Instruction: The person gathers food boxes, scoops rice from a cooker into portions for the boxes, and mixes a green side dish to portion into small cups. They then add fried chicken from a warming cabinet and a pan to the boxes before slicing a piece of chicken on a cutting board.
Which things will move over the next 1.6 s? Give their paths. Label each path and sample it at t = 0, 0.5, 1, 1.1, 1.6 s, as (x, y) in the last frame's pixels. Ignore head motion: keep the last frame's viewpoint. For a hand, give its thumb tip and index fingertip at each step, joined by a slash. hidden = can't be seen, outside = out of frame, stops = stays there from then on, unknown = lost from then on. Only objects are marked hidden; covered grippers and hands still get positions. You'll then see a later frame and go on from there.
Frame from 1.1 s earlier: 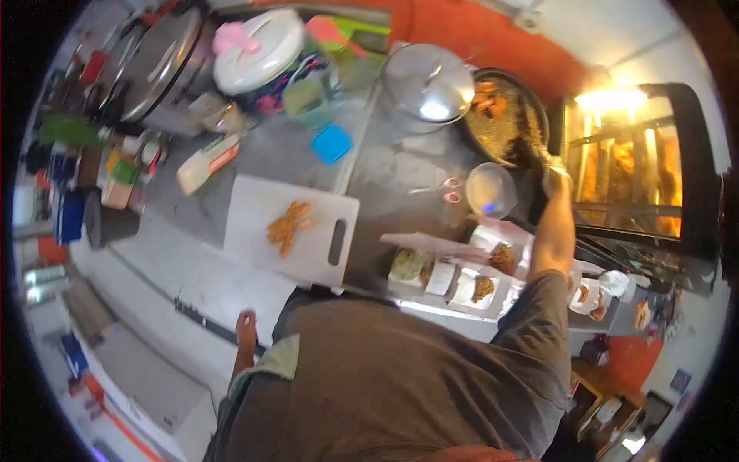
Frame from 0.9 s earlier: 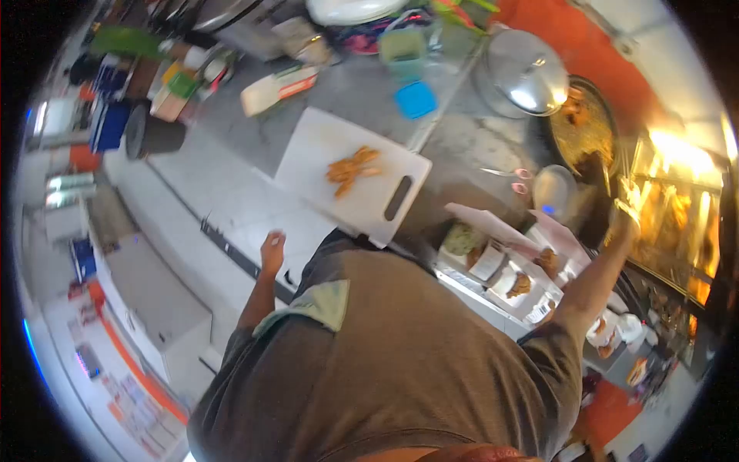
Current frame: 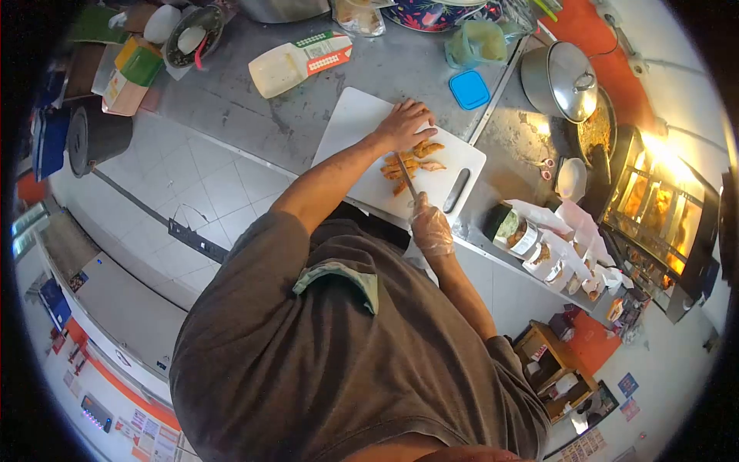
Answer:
kitchen knife: (408, 180) (454, 144) (441, 166) (438, 169) (436, 162)
left hand: (432, 133)/(430, 124) (362, 117)/(358, 107) (469, 127)/(466, 116) (465, 128)/(461, 117) (457, 109)/(452, 99)
right hand: (419, 205)/(422, 200) (465, 181)/(467, 178) (450, 194)/(451, 193) (445, 197)/(448, 197) (448, 184)/(447, 184)

